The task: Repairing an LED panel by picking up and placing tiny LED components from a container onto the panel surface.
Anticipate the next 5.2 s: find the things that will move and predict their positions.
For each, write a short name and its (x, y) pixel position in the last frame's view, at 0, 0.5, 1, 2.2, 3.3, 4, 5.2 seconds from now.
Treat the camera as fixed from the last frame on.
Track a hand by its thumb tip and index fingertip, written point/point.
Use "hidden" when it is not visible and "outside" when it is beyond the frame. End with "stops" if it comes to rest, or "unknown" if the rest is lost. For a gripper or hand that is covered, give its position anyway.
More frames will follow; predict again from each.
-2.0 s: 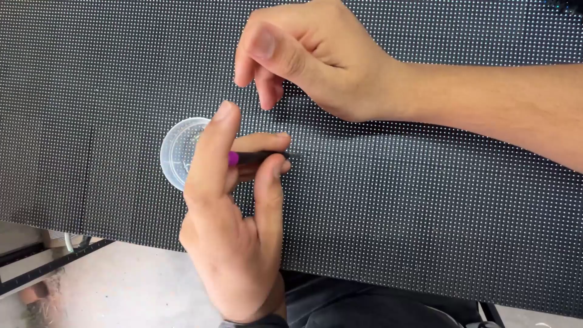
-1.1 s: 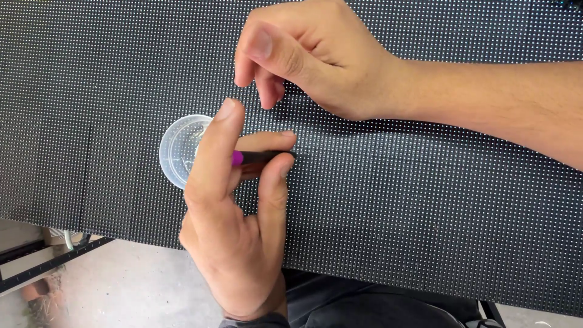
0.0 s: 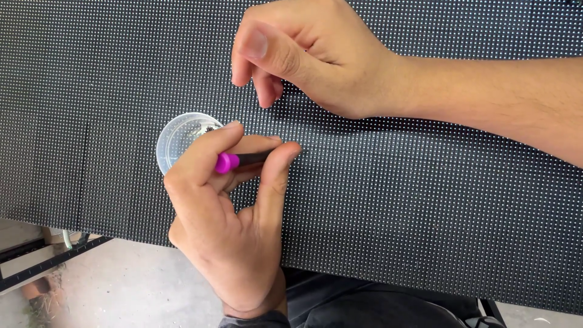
black precision screwdriver with magenta cap: (250, 159) (268, 157) hidden hidden outside outside (99, 218)
small clear plastic cup of tiny black parts: (191, 149) (191, 149) (191, 149) (191, 149) (206, 142) (204, 91) (193, 84)
left hand: (291, 143)/(231, 134) (303, 147)/(248, 113) (289, 133)/(307, 116) (283, 140)/(316, 108) (8, 204)/(14, 175) outside (159, 234)/(142, 235)
right hand: (248, 37)/(242, 87) (245, 40)/(244, 86) (247, 38)/(246, 90) (244, 39)/(246, 87) (274, 136)/(247, 123) (263, 79)/(260, 61) (254, 54)/(251, 42)

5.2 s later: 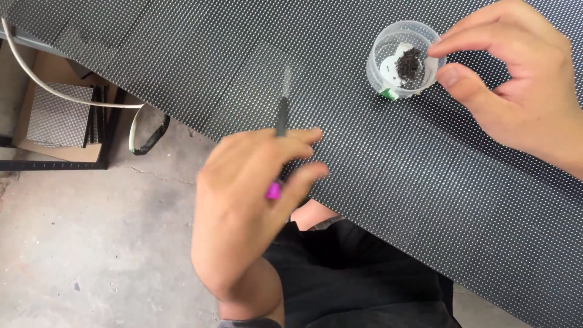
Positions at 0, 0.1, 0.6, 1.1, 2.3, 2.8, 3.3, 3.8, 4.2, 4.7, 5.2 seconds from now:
black precision screwdriver with magenta cap: (281, 128) (291, 133) (296, 146) (291, 158) (291, 158) (291, 162) (292, 163) (292, 166) (262, 153) (257, 152) (275, 154)
small clear plastic cup of tiny black parts: (405, 60) (407, 60) (421, 45) (418, 47) (413, 49) (411, 50) (412, 48) (418, 49) stops
left hand: (326, 162)/(310, 157) (339, 179)/(313, 165) (337, 179)/(317, 178) (330, 202)/(312, 187) (318, 183)/(310, 187) (316, 186)/(309, 181) (319, 187)/(307, 192) (325, 196)/(316, 189) (303, 191)/(287, 180) (295, 180)/(282, 182) (317, 189)/(298, 184)
right hand: (438, 61)/(434, 51) (439, 63)/(434, 53) (444, 52)/(444, 46) (444, 57)/(447, 49) (449, 55)/(447, 45) (448, 56)/(446, 45) (442, 56)/(443, 50) stops

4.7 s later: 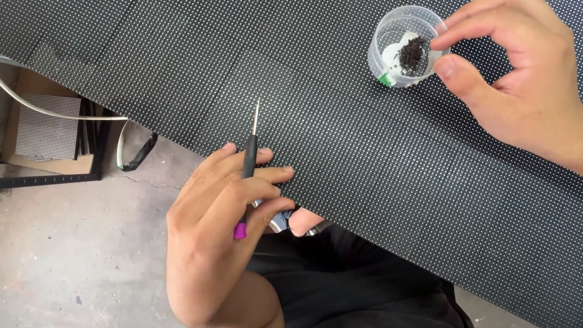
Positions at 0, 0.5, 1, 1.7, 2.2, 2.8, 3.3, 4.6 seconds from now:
black precision screwdriver with magenta cap: (249, 167) (268, 167) (292, 179) (377, 196) (439, 235) (439, 232) (259, 213) (436, 61)
small clear plastic cup of tiny black parts: (409, 46) (409, 48) (413, 51) (407, 55) (408, 55) (414, 49) (422, 41) (377, 130)
left hand: (291, 193)/(277, 196) (314, 201)/(294, 197) (348, 223)/(322, 204) (416, 257)/(384, 223) (429, 247)/(431, 269) (483, 274)/(432, 276) (349, 233)/(328, 197) (430, 100)/(432, 62)
right hand: (437, 54)/(439, 45) (440, 54)/(438, 44) (441, 61)/(442, 48) (432, 74)/(434, 58) (432, 77)/(432, 57) (430, 86)/(443, 53) (436, 83)/(449, 52) (476, 75)/(443, 76)

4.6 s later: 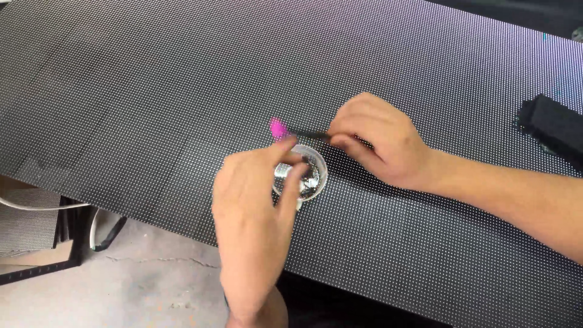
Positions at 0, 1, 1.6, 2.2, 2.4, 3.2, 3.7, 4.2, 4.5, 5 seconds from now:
black precision screwdriver with magenta cap: (314, 135) (318, 161) (312, 162) (329, 120) (328, 121) (329, 126) (318, 133) (318, 179) (295, 224) (351, 227)
black rectangular plastic mesh cover: (556, 128) (556, 128) (556, 128) (556, 128) (556, 128) (556, 128) (556, 128) (556, 128) (556, 128) outside
left hand: (304, 165)/(296, 143) (293, 174)/(295, 161) (275, 168)/(287, 160) (264, 175)/(254, 163) (253, 178)/(263, 164) (150, 230)/(151, 234) (263, 200)/(270, 186) (300, 206)/(307, 202) (293, 229)/(293, 225) (346, 235)/(353, 240)
right hand: (336, 143)/(327, 142) (339, 161)/(321, 155) (341, 153)/(326, 150) (355, 126)/(344, 125) (356, 126)/(344, 128) (344, 138)/(336, 128) (340, 137)/(331, 132) (339, 171)/(324, 165) (354, 143)/(336, 129) (506, 138)/(527, 106)

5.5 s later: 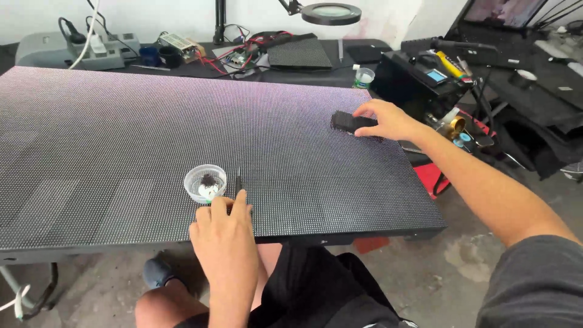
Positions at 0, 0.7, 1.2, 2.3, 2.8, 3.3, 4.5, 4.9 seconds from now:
black rectangular plastic mesh cover: (357, 122) (320, 114) (255, 168) (258, 199) (257, 202) (258, 205) (250, 228) (253, 230)
left hand: (249, 209)/(241, 193) (248, 204)/(233, 191) (254, 207)/(219, 174) (249, 218)/(229, 186) (255, 225)/(230, 188) (246, 219)/(227, 190) (203, 199)/(212, 207) (204, 201)/(213, 211)
right hand: (357, 134)/(354, 118) (318, 128)/(314, 115) (255, 160)/(238, 174) (263, 183)/(247, 191) (261, 179)/(254, 190) (261, 188)/(258, 194) (261, 215)/(249, 189) (262, 216)/(249, 191)

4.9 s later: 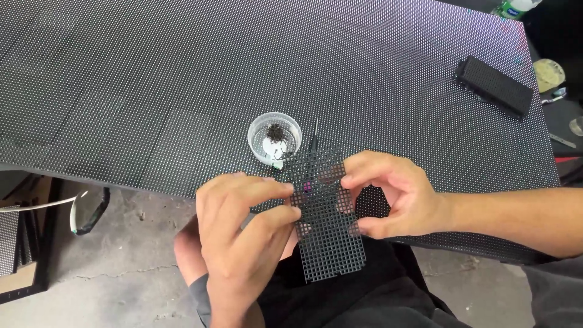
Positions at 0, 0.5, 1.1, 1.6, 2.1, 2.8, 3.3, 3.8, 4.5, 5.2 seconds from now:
black rectangular plastic mesh cover: (325, 215) (324, 211) (286, 201) (142, 145) (158, 142) (164, 142) stops
left hand: (285, 198)/(296, 215) (331, 210)/(302, 192) (235, 227)/(196, 196) (118, 173)/(85, 171) (142, 163)/(117, 165) (155, 162)/(130, 159) (155, 160)/(130, 157) (156, 158)/(134, 157) (166, 161)/(133, 155) (163, 161)/(134, 155)
right hand: (355, 223)/(346, 184) (358, 200)/(350, 164) (352, 184)/(343, 167) (164, 103)/(152, 93) (171, 105)/(154, 98) (176, 107)/(155, 95) (178, 109)/(157, 95) stops

